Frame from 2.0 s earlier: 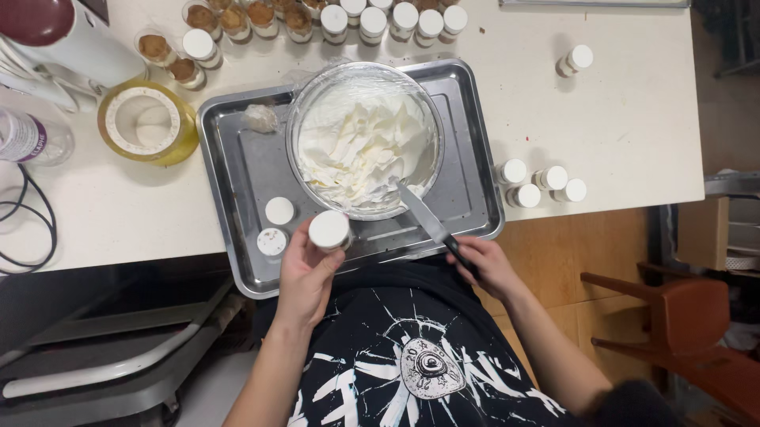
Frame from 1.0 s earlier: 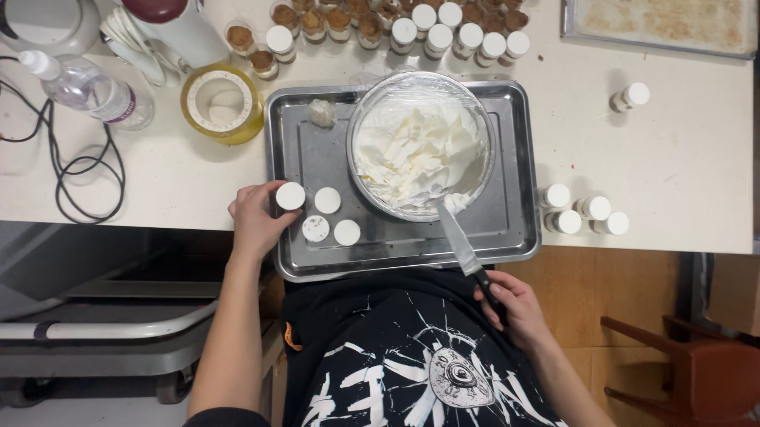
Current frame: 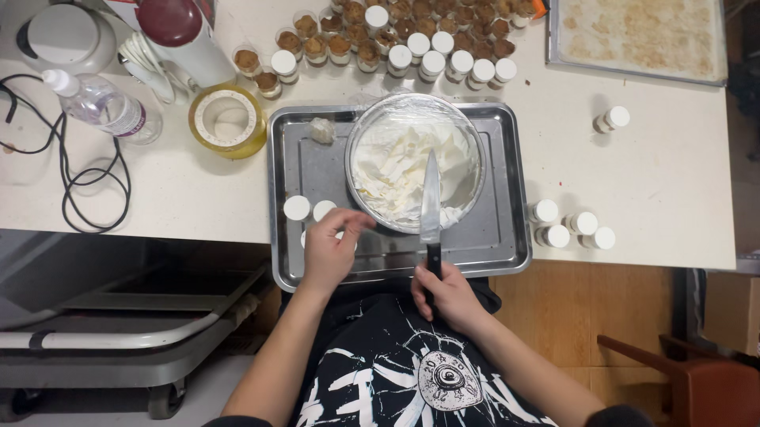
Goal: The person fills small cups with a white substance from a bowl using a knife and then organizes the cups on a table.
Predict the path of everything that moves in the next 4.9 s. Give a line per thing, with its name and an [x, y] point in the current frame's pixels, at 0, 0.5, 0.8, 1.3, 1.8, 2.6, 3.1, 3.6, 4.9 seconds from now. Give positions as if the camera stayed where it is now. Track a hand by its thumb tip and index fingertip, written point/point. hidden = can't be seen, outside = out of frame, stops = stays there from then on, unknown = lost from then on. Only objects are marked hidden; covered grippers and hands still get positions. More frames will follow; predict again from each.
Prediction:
black-handled knife: [432, 235] [403, 218] [405, 205] [417, 208] [476, 205] [461, 226] [455, 270] [485, 280] [461, 218]
small clear cup with brown cake: [268, 84] [268, 84] [268, 84] [269, 75] [346, 225] [364, 256] [391, 246] [368, 238] [392, 228]
left hand: [367, 217]/[367, 223] [288, 142]/[285, 138] [281, 86]/[256, 58] [281, 80]/[251, 51] [354, 231]/[338, 200] [374, 273]/[358, 230] [406, 262]/[393, 223] [380, 253]/[369, 218] [367, 209]/[400, 213]
right hand: [419, 269]/[424, 291] [402, 253]/[401, 261] [403, 241]/[402, 247] [412, 242]/[411, 247] [493, 239]/[492, 225] [498, 233]/[482, 231] [482, 307]/[481, 280] [522, 310]/[512, 287] [478, 271]/[480, 240]

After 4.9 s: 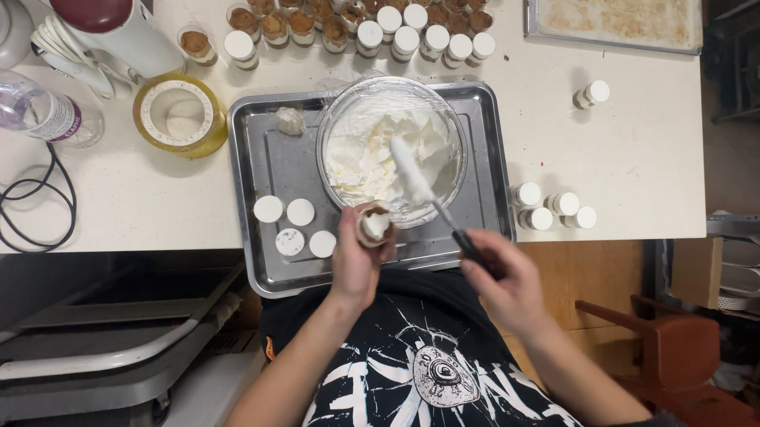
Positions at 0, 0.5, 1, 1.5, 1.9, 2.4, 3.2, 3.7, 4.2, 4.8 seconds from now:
black-handled knife: [444, 213] [437, 250] [474, 261] [456, 274] [469, 273] [463, 264] [463, 266] [467, 259] [470, 236] [456, 265]
small clear cup with brown cake: [374, 225] [380, 217] [361, 223] [375, 238] [373, 239] [376, 241] [374, 234] [371, 232] [359, 220] [393, 241]
left hand: [346, 210]/[380, 212] [347, 202]/[386, 193] [330, 201]/[367, 203] [347, 209]/[382, 223] [339, 213]/[377, 216] [340, 219]/[378, 218] [345, 211]/[382, 220] [346, 210]/[381, 227] [328, 206]/[367, 214] [367, 213]/[396, 226]
right hand: [465, 267]/[465, 236] [449, 286]/[458, 264] [495, 298]/[497, 272] [495, 303]/[485, 280] [506, 300]/[494, 278] [498, 297]/[489, 274] [500, 293]/[488, 273] [500, 292]/[494, 265] [490, 266]/[482, 248] [480, 300]/[474, 272]

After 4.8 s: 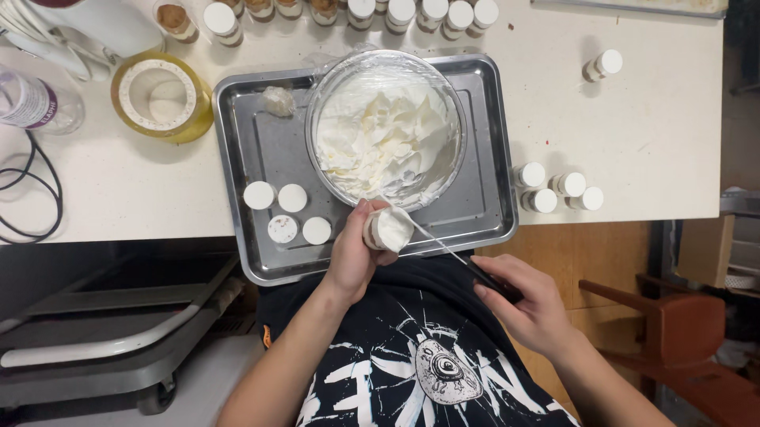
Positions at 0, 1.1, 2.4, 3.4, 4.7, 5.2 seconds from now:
black-handled knife: [454, 254] [453, 265] [436, 245] [449, 240] [462, 217] [474, 230]
small clear cup with brown cake: [387, 230] [354, 239] [368, 208] [378, 204] [367, 211] [370, 206]
left hand: [359, 203]/[390, 214] [359, 213]/[382, 241] [336, 198]/[373, 202] [382, 232]/[365, 193] [378, 234]/[350, 198] [356, 230]/[353, 193]
right hand: [478, 290]/[473, 262] [484, 291]/[477, 273] [470, 294]/[461, 262] [480, 283]/[477, 255] [476, 251]/[473, 230] [505, 278]/[495, 252]

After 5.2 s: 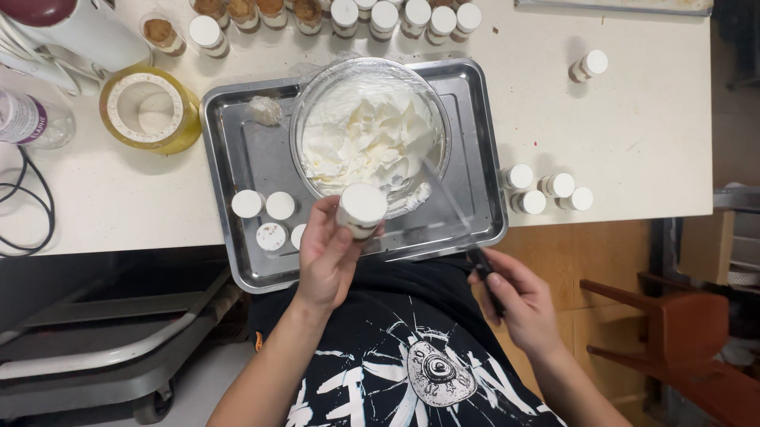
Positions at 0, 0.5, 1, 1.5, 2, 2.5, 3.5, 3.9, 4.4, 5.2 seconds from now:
black-handled knife: [465, 231] [420, 240] [422, 247] [418, 248] [411, 244] [411, 260] [429, 231] [455, 225] [424, 243] [409, 249]
small clear cup with brown cake: [361, 208] [360, 221] [360, 223] [352, 230] [350, 231] [340, 248] [332, 242] [346, 208] [371, 220] [354, 222]
left hand: [347, 230]/[345, 194] [347, 247]/[334, 208] [342, 245]/[339, 203] [312, 231]/[347, 210] [310, 216]/[349, 214] [312, 212]/[347, 230] [318, 211]/[341, 234] [308, 213]/[344, 197] [376, 248]/[360, 200] [366, 243]/[332, 211]
right hand: [497, 279]/[487, 253] [461, 280]/[440, 253] [465, 287]/[446, 258] [459, 284]/[438, 258] [454, 279]/[432, 255] [451, 287]/[427, 265] [463, 275]/[449, 249] [467, 258]/[464, 239] [458, 286]/[444, 256] [446, 289]/[430, 258]

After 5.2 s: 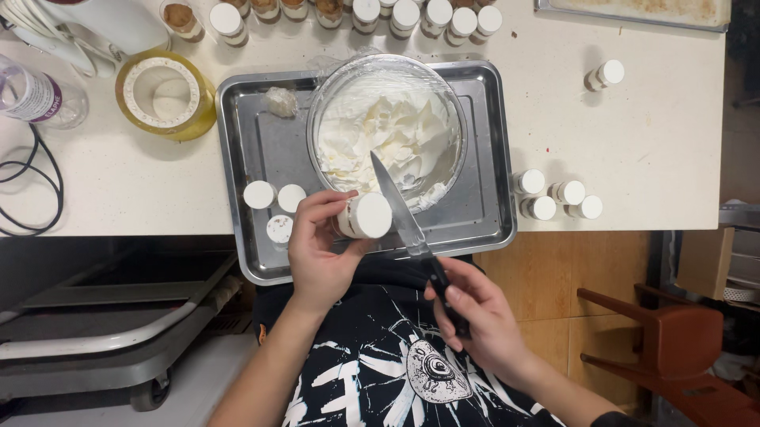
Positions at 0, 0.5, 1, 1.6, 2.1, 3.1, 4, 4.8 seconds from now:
black-handled knife: [419, 246] [428, 237] [429, 239] [430, 286] [450, 224] [438, 230] [518, 56] outside
small clear cup with brown cake: [367, 216] [363, 214] [368, 223] [363, 218] [344, 220] [294, 252] [297, 237] [297, 237]
left hand: [377, 237]/[345, 204] [372, 236]/[339, 206] [367, 253]/[354, 203] [360, 247]/[351, 199] [354, 243]/[336, 202] [298, 264]/[281, 241] [341, 255]/[327, 243] [331, 240]/[317, 223]
right hand: [455, 286]/[440, 255] [463, 284]/[445, 254] [464, 279]/[455, 251] [468, 321]/[449, 299] [463, 257]/[459, 236] [454, 269]/[458, 251] [485, 90]/[488, 98] outside

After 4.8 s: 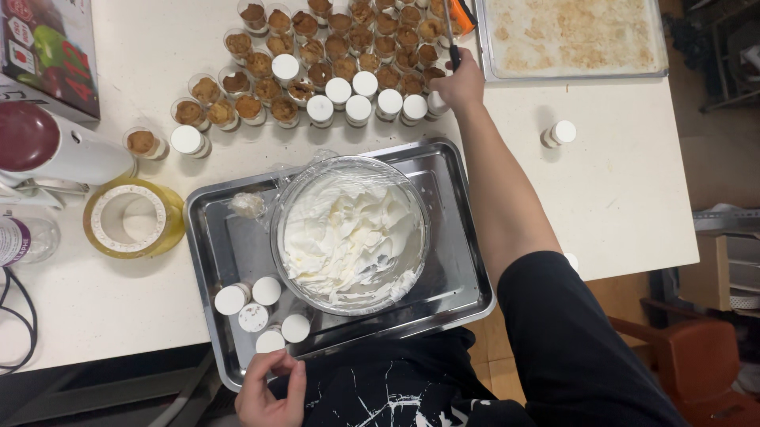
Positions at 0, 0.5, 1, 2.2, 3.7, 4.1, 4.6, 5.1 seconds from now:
black-handled knife: [451, 36] [502, 34] [430, 314] [460, 306] [357, 280] [416, 301] [418, 352] [450, 365]
small clear cup with brown cake: [435, 78] [458, 65] [393, 351] [320, 379] [303, 387] [314, 359] [360, 343] [339, 341]
left hand: [300, 365]/[283, 352] [305, 365]/[286, 350] [409, 374]/[384, 313] [347, 386]/[321, 364] [333, 409]/[300, 373] [333, 381]/[300, 344] [375, 373]/[349, 325] [358, 367]/[325, 324]
right hand: [431, 85]/[454, 53] [456, 54]/[502, 31] [411, 384]/[421, 313] [486, 324]/[481, 304] [386, 282]/[381, 276] [451, 323]/[435, 302] [438, 383]/[444, 368] [478, 395]/[475, 378]

